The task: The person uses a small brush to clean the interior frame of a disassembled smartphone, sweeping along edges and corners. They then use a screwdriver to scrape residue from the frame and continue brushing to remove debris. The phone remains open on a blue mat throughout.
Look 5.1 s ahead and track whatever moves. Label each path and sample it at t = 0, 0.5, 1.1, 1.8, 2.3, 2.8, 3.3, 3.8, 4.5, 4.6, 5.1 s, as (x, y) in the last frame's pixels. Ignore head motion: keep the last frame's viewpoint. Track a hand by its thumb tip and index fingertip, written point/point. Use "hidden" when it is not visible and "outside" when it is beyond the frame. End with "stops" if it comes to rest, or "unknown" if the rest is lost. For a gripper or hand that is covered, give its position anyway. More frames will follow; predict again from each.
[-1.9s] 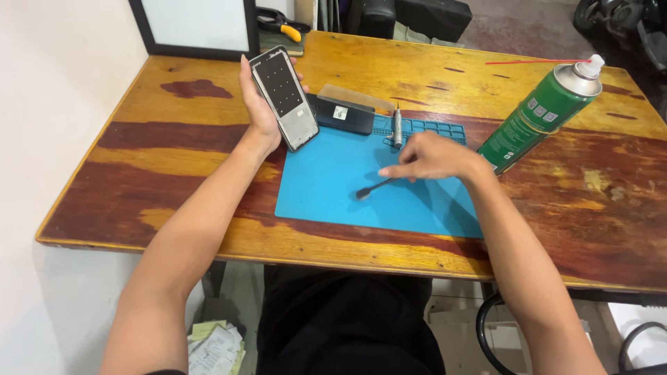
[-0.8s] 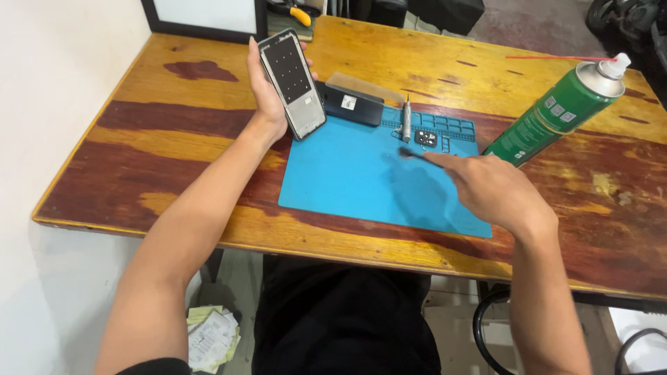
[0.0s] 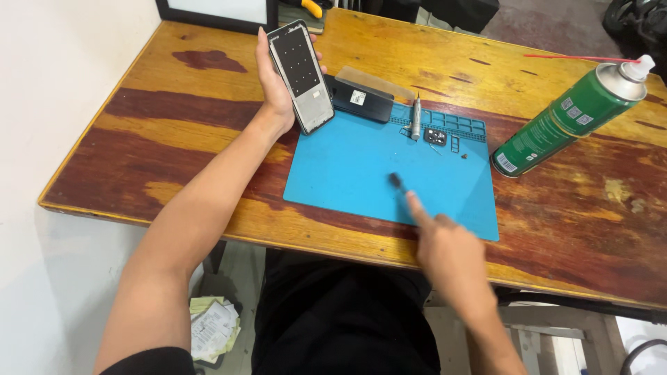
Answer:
disassembled smartphone frame: (300, 77) (302, 77) (305, 78) (308, 75) (305, 75) (301, 77) (312, 85) (347, 114) (362, 120) (364, 120) (368, 120)
small black brush: (406, 196) (402, 195) (362, 199) (359, 158) (357, 156) (437, 113) (432, 110) (446, 113) stops
silver precision screwdriver: (416, 118) (416, 118) (416, 118) (416, 118) (416, 118) (416, 118) (416, 118) (424, 118) (427, 138) (423, 133) (413, 138)
left hand: (259, 30)/(313, 39) (260, 31)/(313, 39) (266, 29)/(320, 39) (268, 28)/(321, 36) (264, 33)/(318, 39) (259, 33)/(313, 38) (270, 36)/(332, 51) (317, 54)/(375, 86) (355, 84)/(387, 90) (356, 89)/(388, 92) (363, 89)/(389, 93)
right hand: (428, 225)/(412, 194) (427, 226)/(408, 194) (395, 227)/(372, 193) (395, 173)/(353, 155) (386, 164)/(355, 154) (422, 116)/(409, 102) (438, 131)/(417, 117) (433, 110)/(440, 102) (409, 125)/(404, 109) (407, 125)/(404, 103) (399, 127)/(394, 103)

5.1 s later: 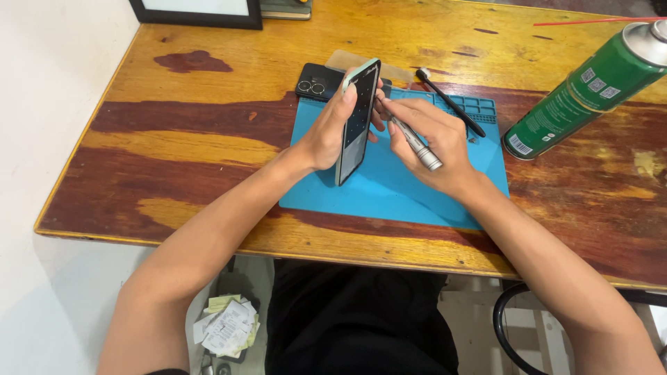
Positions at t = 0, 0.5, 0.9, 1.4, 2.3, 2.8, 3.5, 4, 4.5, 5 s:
disassembled smartphone frame: (357, 121) (356, 122) (356, 121) (351, 117) (352, 119) (345, 111) (343, 111) (342, 109) (342, 108) (350, 109)
silver precision screwdriver: (410, 138) (408, 137) (410, 138) (405, 150) (405, 147) (404, 144) (401, 152) (402, 152) stops
left hand: (347, 89)/(381, 87) (344, 88)/(380, 87) (346, 90)/(380, 86) (337, 78)/(374, 84) (338, 84)/(377, 89) (328, 67)/(364, 80) (323, 64)/(360, 78) (320, 63)/(359, 77) (318, 65)/(359, 78) (317, 65)/(382, 88)
right hand: (393, 126)/(385, 100) (391, 123)/(383, 99) (390, 122)/(384, 100) (382, 136)/(372, 122) (384, 141)/(377, 133) (385, 138)/(371, 132) (381, 143)/(371, 145) (383, 146)/(373, 151) (385, 150)/(374, 157) (378, 147)/(378, 160)

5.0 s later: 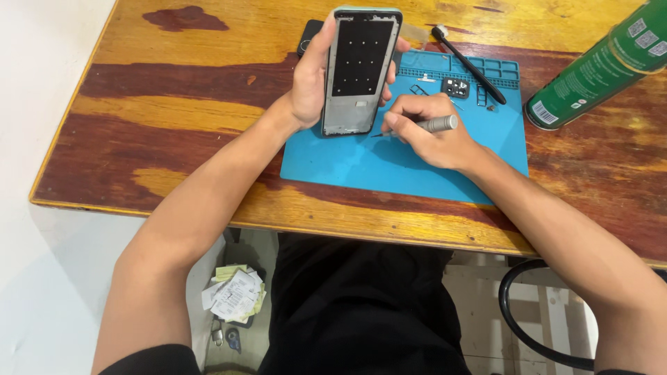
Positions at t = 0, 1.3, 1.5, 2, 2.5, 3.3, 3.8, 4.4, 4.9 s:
silver precision screwdriver: (421, 126) (379, 139) (381, 139) (371, 141) (377, 139) (380, 141) (392, 133) (397, 140) (388, 155)
left hand: (323, 20)/(397, 48) (318, 15)/(393, 48) (318, 10)/(391, 52) (319, 12)/(392, 54) (324, 16)/(390, 61) (315, 13)/(384, 55) (316, 11)/(387, 51) (315, 25)/(389, 58) (319, 33)/(389, 63)
right hand: (390, 118)/(389, 133) (353, 143)/(351, 142) (353, 143)/(352, 143) (343, 144)/(344, 142) (348, 142)/(348, 140) (348, 144)/(350, 145) (361, 139)/(366, 143) (375, 148)/(366, 138) (364, 160)/(360, 150)

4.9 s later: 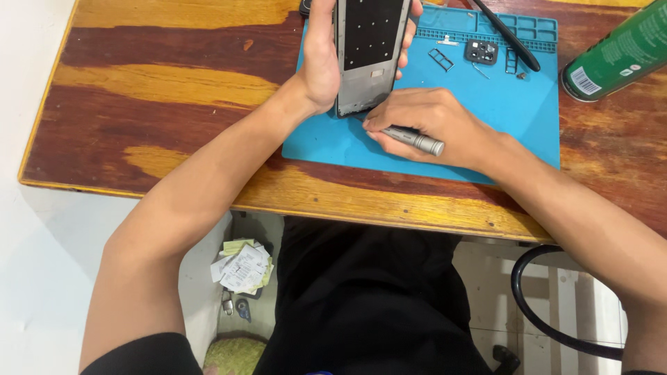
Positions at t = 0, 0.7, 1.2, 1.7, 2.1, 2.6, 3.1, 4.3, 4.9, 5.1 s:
silver precision screwdriver: (402, 134) (394, 131) (406, 131) (393, 138) (391, 140) (392, 138) (411, 130) (444, 97) (439, 104) (437, 98)
left hand: outside/(408, 22) outside/(407, 18) outside/(408, 22) outside/(413, 23) outside/(413, 23) outside/(418, 15) outside/(414, 10) outside outside outside
right hand: (375, 139)/(371, 128) (364, 133)/(364, 124) (374, 136)/(377, 125) (364, 137)/(366, 127) (364, 139)/(367, 130) (363, 137)/(368, 129) (381, 135)/(380, 125) (432, 100)/(406, 87) (431, 109)/(403, 92) (429, 101)/(401, 88)

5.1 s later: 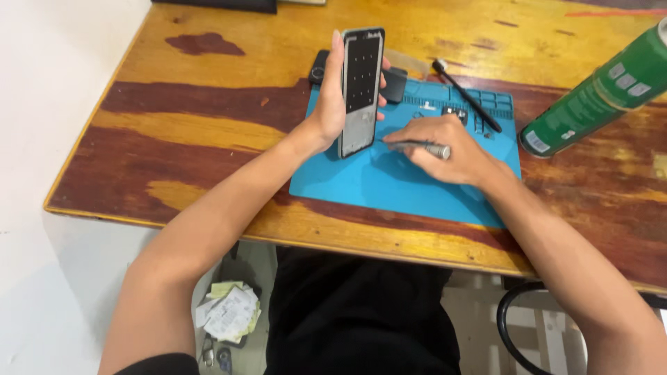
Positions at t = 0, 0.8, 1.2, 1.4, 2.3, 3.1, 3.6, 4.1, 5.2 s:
silver precision screwdriver: (417, 146) (412, 147) (408, 154) (410, 151) (400, 156) (387, 165) (383, 165) (386, 166) (423, 115)
left hand: (330, 32)/(387, 66) (328, 35)/(385, 68) (329, 37)/(386, 69) (327, 39)/(387, 69) (335, 48)/(400, 73) (336, 48)/(400, 74) (330, 44)/(397, 73) (331, 47)/(398, 74) (337, 47)/(401, 67)
right hand: (411, 148)/(388, 137) (408, 149)/(382, 146) (401, 155)/(377, 150) (402, 153)/(378, 152) (390, 160)/(370, 151) (376, 170)/(354, 158) (373, 170)/(351, 157) (377, 172)/(355, 157) (416, 115)/(413, 89)

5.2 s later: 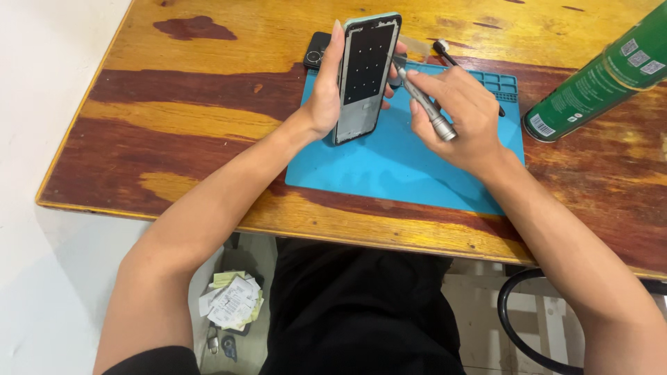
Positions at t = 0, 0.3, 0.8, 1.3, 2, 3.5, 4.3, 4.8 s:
disassembled smartphone frame: (366, 79) (366, 79) (370, 80) (369, 80) (366, 79) (380, 87) (374, 82) (370, 82)
silver precision screwdriver: (423, 101) (431, 85) (432, 83) (437, 81) (427, 101) (413, 96) (406, 99) (419, 97)
left hand: (331, 28)/(401, 49) (332, 31)/(402, 51) (337, 36)/(405, 53) (340, 33)/(404, 58) (334, 28)/(399, 56) (376, 61)/(408, 63) (357, 46)/(402, 54) (337, 26)/(403, 57)
right hand: (416, 101)/(413, 73) (421, 87)/(420, 59) (421, 85)/(418, 55) (436, 80)/(428, 54) (419, 97)/(413, 74) (416, 90)/(406, 59) (406, 89)/(399, 59) (415, 84)/(412, 57)

